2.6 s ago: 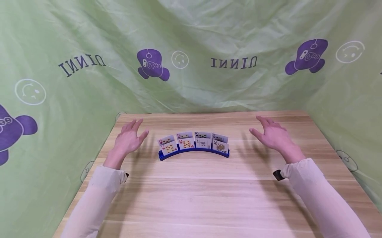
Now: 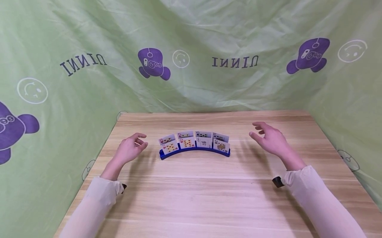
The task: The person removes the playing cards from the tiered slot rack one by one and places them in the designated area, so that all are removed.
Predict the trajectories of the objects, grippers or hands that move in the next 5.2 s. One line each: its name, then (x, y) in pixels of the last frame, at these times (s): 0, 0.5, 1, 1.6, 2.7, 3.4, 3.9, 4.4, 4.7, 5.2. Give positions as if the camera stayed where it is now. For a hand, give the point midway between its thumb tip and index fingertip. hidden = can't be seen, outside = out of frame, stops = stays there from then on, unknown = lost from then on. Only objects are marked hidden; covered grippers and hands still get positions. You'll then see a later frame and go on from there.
left hand: (145, 140) (146, 143) (147, 145) (151, 149) (156, 155) (158, 157) stops
right hand: (253, 128) (252, 131) (250, 134) (246, 138) (240, 142) (236, 145) (234, 146) (233, 147) stops

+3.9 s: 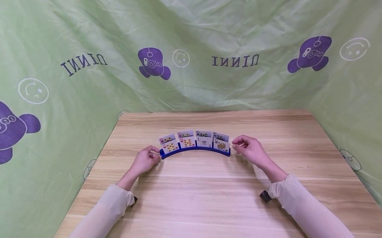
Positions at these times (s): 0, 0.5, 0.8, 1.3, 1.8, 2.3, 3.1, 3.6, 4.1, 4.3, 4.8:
queen of clubs card: (221, 145) (221, 145) (221, 146) (221, 146) (222, 146) (226, 145) (237, 150) (243, 146) (243, 140) stops
right hand: (234, 146) (233, 147) (232, 147) (231, 147) (230, 146) (234, 142) (243, 140) (250, 135) (251, 130) (251, 128) (248, 128)

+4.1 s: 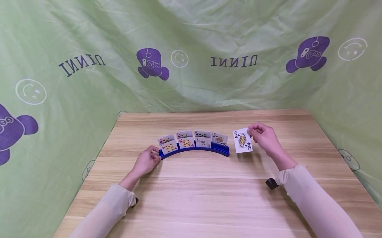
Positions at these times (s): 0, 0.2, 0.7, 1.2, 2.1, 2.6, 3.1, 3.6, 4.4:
queen of clubs card: (242, 140) (243, 138) (242, 137) (240, 136) (232, 138) stops

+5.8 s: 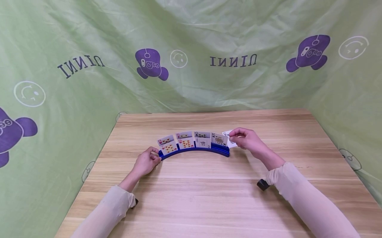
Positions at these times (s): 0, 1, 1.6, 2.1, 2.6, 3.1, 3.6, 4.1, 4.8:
king of spades card: (219, 140) (219, 140) (221, 139) (224, 135) (231, 133) (236, 133) (243, 134) (247, 135) (250, 136)
right hand: (231, 139) (227, 140) (229, 137) (233, 132) (239, 127) (243, 125) (250, 126) (254, 127) (256, 128)

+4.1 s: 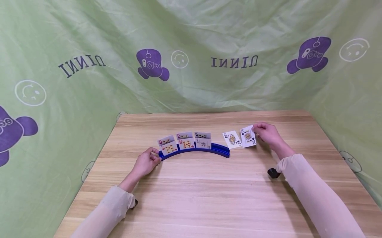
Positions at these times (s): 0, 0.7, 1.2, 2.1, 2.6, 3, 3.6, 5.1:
right hand: (254, 128) (256, 129) (255, 131) (255, 134) (254, 133) (255, 134) (254, 133) (244, 135)

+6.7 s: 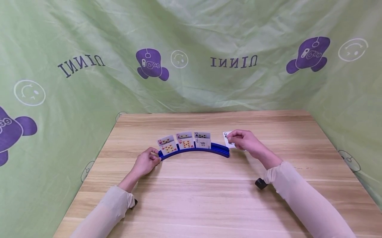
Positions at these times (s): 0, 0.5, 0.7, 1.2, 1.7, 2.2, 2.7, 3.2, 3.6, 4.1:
black-and-white joker card: (203, 144) (203, 144) (203, 144) (203, 144) (203, 144) (203, 144) (203, 144) (205, 144) (207, 146) (213, 149)
right hand: (230, 139) (225, 140) (223, 140) (219, 141) (215, 142) (212, 142) (211, 143) (212, 142) (214, 141) (220, 141)

